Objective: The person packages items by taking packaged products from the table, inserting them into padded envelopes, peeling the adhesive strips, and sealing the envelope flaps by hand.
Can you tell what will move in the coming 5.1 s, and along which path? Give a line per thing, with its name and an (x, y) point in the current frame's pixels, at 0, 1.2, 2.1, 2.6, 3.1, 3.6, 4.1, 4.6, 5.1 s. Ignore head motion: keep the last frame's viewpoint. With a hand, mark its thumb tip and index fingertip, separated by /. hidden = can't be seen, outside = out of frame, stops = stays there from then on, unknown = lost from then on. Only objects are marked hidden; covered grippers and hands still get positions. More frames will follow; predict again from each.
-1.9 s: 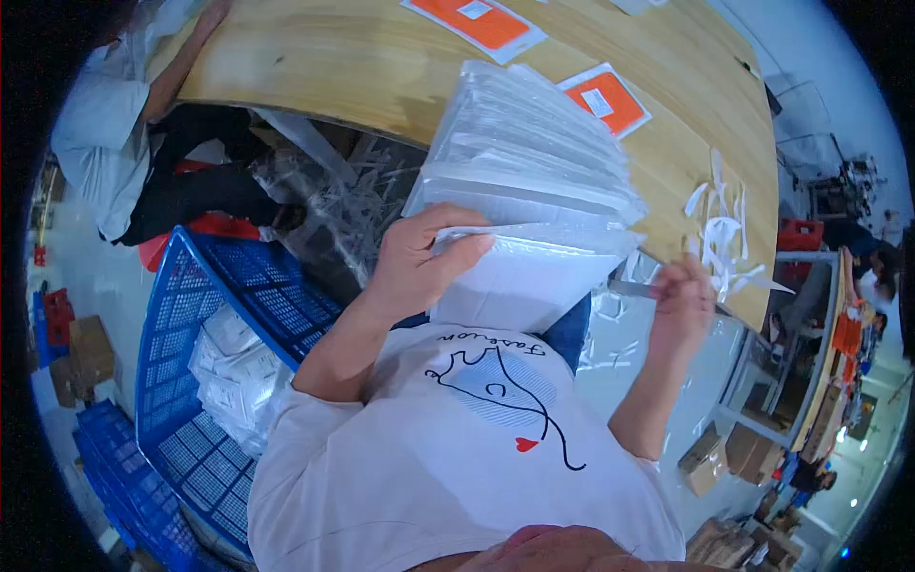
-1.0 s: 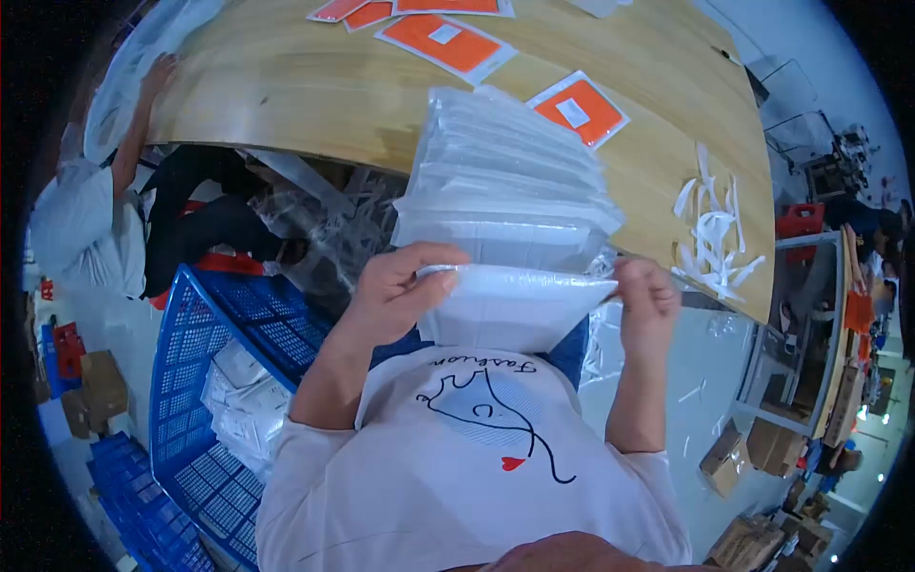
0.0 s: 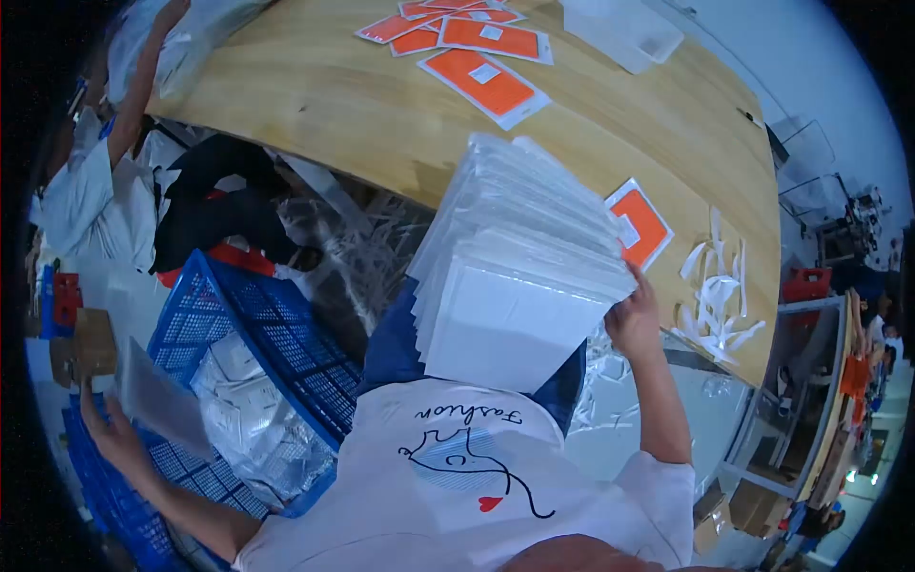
white padded envelope: (515, 323) (526, 350) (494, 342) (493, 360) (496, 347) (500, 351) (518, 349) (525, 346) (531, 345)
orange packaged product: (635, 226) (610, 261) (503, 301) (451, 340) hidden hidden hidden hidden hidden
left hand: (110, 393)/(96, 378) (482, 333)/(502, 320) (442, 300)/(458, 294) (442, 310)/(465, 306) (444, 315)/(465, 306) (473, 345)/(478, 324) (486, 336)/(492, 316) (490, 332)/(499, 317) (496, 338)/(509, 315)
right hand: (614, 291)/(613, 263) (754, 281)/(773, 243) (604, 381)/(629, 358) (563, 351)/(552, 330) (468, 370)/(477, 344) (502, 355)/(503, 337) (550, 360)/(551, 344) (596, 353)/(597, 339) (609, 345)/(615, 334)

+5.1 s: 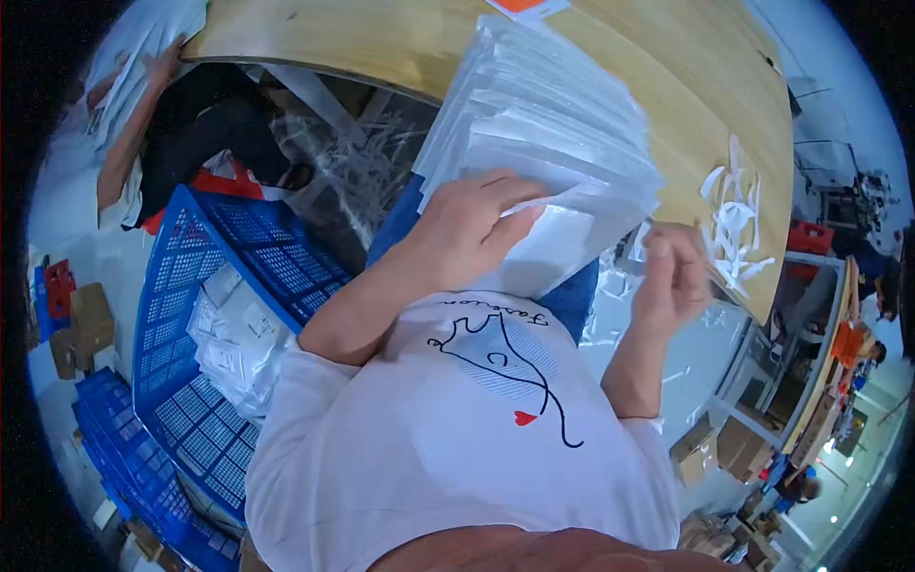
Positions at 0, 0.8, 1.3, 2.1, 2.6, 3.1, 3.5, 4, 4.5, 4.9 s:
white padded envelope: (553, 240) (555, 254) (530, 262) (528, 258) (508, 253) (503, 256) (521, 259) (181, 318) hidden hidden
white padded envelope: hidden hidden (540, 191) (540, 191) (540, 191) (540, 191) (540, 191) (540, 191) (540, 191) (524, 204)
orange packaged product: (525, 4) (525, 4) (525, 4) (525, 4) (525, 4) (525, 4) (525, 4) (525, 4) outside (624, 108)
white adhesive backing strip: (639, 240) (650, 246) (680, 222) (680, 222) (680, 222) (680, 222) (680, 222) hidden hidden hidden
left hand: (522, 228)/(537, 202) (514, 238)/(540, 219) (459, 251)/(492, 236) (450, 245)/(486, 218) (416, 227)/(466, 168) (434, 224)/(448, 187) (457, 236)/(465, 219) (109, 371)/(113, 356) (482, 270)/(494, 249) (521, 173)/(530, 157)
right hand: (643, 243)/(651, 232) (681, 256)/(685, 237) (627, 270)/(626, 251) (593, 272)/(598, 254) (585, 277)/(577, 273) (592, 278)/(580, 277) (605, 257)/(594, 244) (609, 11)/(603, 2) (558, 61)/(566, 30) (612, 214)/(619, 186)

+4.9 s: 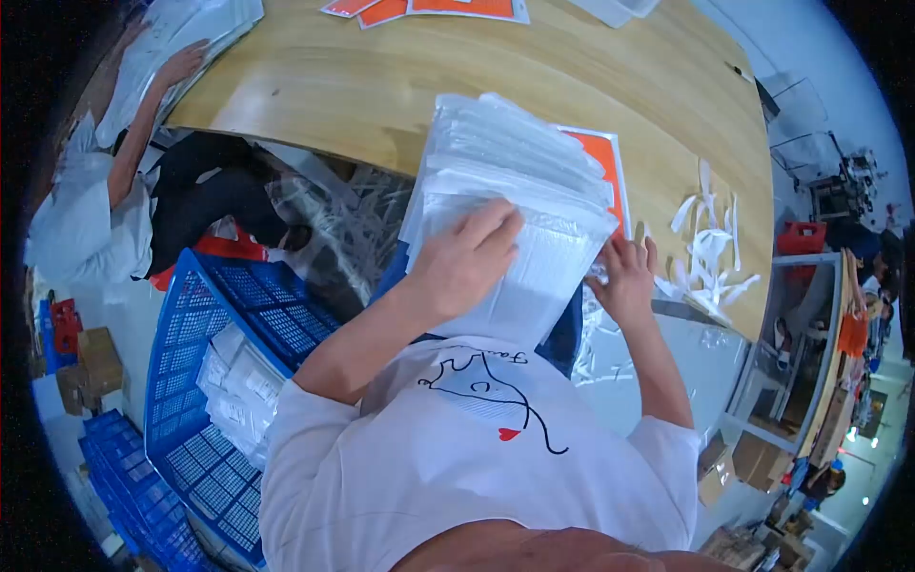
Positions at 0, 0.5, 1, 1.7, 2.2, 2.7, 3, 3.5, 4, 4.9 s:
white padded envelope: (515, 279) (521, 304) (536, 339) (507, 342) (510, 330) (504, 314) (504, 307) (502, 313) (512, 310) (515, 319)
orange packaged product: (596, 179) (737, 305) (597, 368) (511, 339) hidden hidden hidden hidden hidden hidden
left hand: (509, 256)/(516, 243) (518, 273)/(525, 264) (529, 335)/(543, 323) (484, 309)/(501, 283) (484, 272)/(483, 253) (469, 274)/(474, 278) (471, 281)/(478, 282) (488, 292)/(492, 277) (482, 287)/(485, 272) (449, 304)/(483, 295)
right hand: (596, 270)/(600, 243) (802, 332)/(818, 323) (726, 264)/(756, 229) (582, 331)/(566, 305) (545, 323)/(534, 298) (552, 291)/(559, 260) (512, 318)/(524, 293) (507, 319)/(506, 296) (731, 280)/(727, 269) (657, 299)/(655, 276)

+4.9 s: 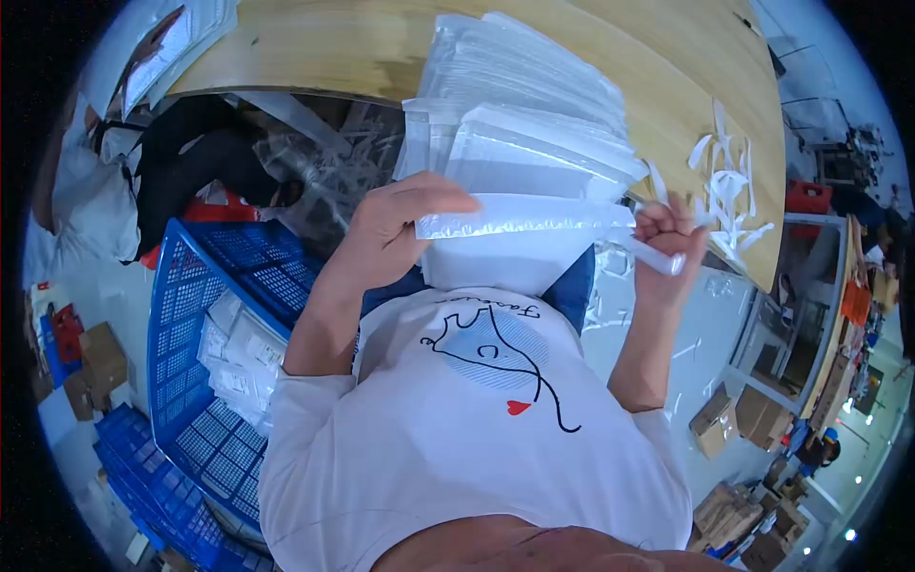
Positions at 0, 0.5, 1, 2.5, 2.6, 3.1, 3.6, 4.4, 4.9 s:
white padded envelope: (512, 243) (509, 240) (509, 245) (517, 285) (430, 315) hidden hidden hidden hidden
left hand: (432, 226)/(471, 211) (429, 225)/(462, 192) (428, 235)/(463, 210) (413, 272)/(430, 256) (304, 300)/(306, 288) (127, 279)/(107, 267) outside outside outside
right hand: (675, 224)/(672, 198) (587, 240)/(592, 213) (589, 243)/(597, 209) (672, 188)/(649, 177) (682, 167)/(660, 155) (632, 108)/(624, 100) (581, 134)/(589, 110) (565, 135)/(566, 107) (463, 57)/(468, 26)

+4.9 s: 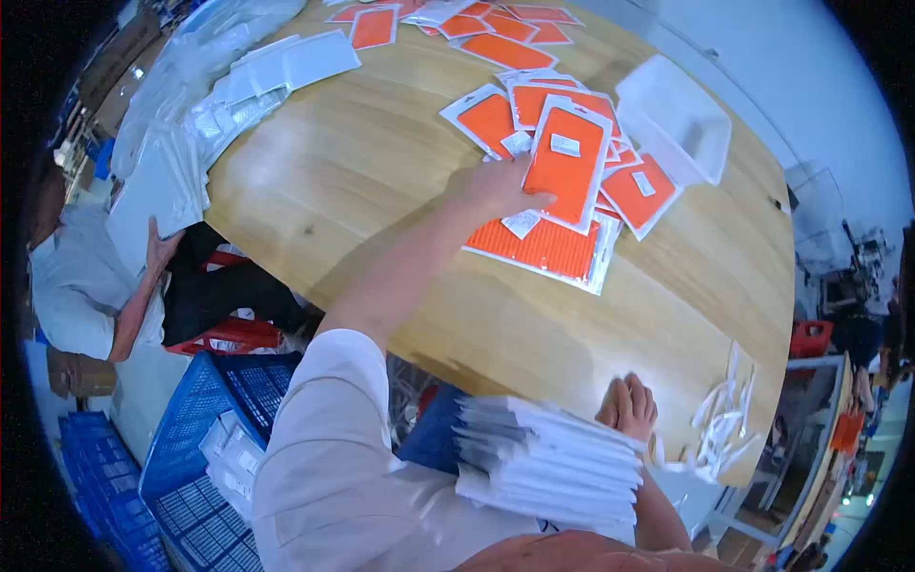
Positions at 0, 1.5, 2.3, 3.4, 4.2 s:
white padded envelope: (539, 368) (539, 368) (564, 433) (563, 444) (568, 460)
orange packaged product: hidden (630, 215) (666, 415) (660, 390) (635, 444)
pile of orange packaged products: (560, 172) (557, 143) stops
left hand: (544, 203)/(522, 167) (540, 398)/(545, 384) (595, 458)/(602, 443) (540, 434)/(546, 430) (528, 466)/(536, 456)
right hand: (606, 409)/(618, 382) (665, 207)/(660, 205) (731, 418)/(742, 397) (763, 411)/(777, 395) (710, 433)/(719, 421)

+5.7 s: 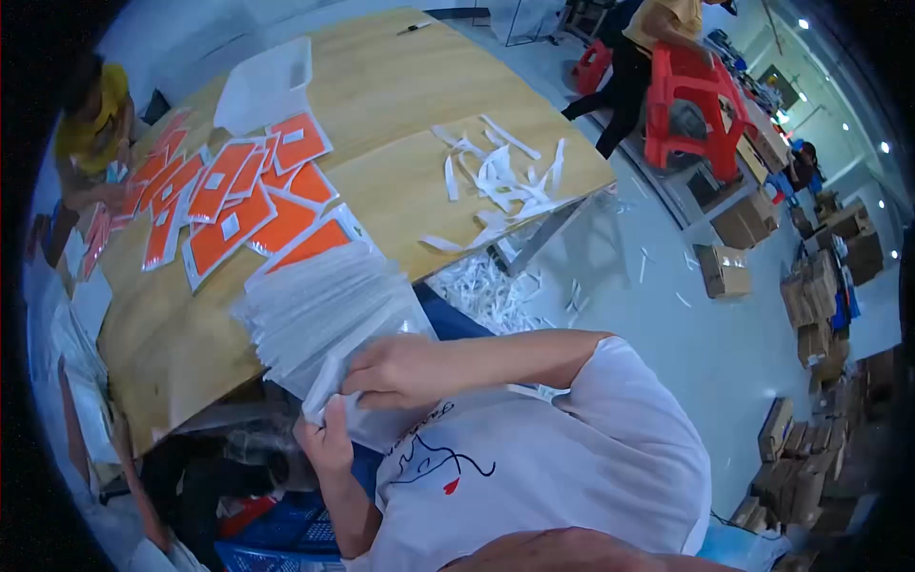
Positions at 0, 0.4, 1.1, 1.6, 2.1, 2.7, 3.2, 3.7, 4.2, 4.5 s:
white padded envelope: (375, 386) (386, 384) (384, 366) (387, 327) (424, 332) (403, 338) (391, 355) (393, 353) (405, 371) (347, 475)
left hand: (329, 403)/(328, 384) (349, 396)/(341, 382) (337, 388)/(332, 379) (364, 358)/(350, 335) (368, 349)/(363, 339) (354, 362)/(351, 353) (351, 379)/(351, 354) (356, 387)/(351, 359) (350, 408)/(343, 388) (267, 544)/(253, 536)
right hand: (365, 399)/(353, 388) (349, 378)/(341, 370) (459, 219)/(451, 213) (355, 348)/(343, 334) (373, 348)/(377, 342) (505, 226)/(500, 207) (429, 310)/(414, 298) (431, 291)/(419, 288) (421, 202)/(412, 199) (341, 200)/(339, 187)

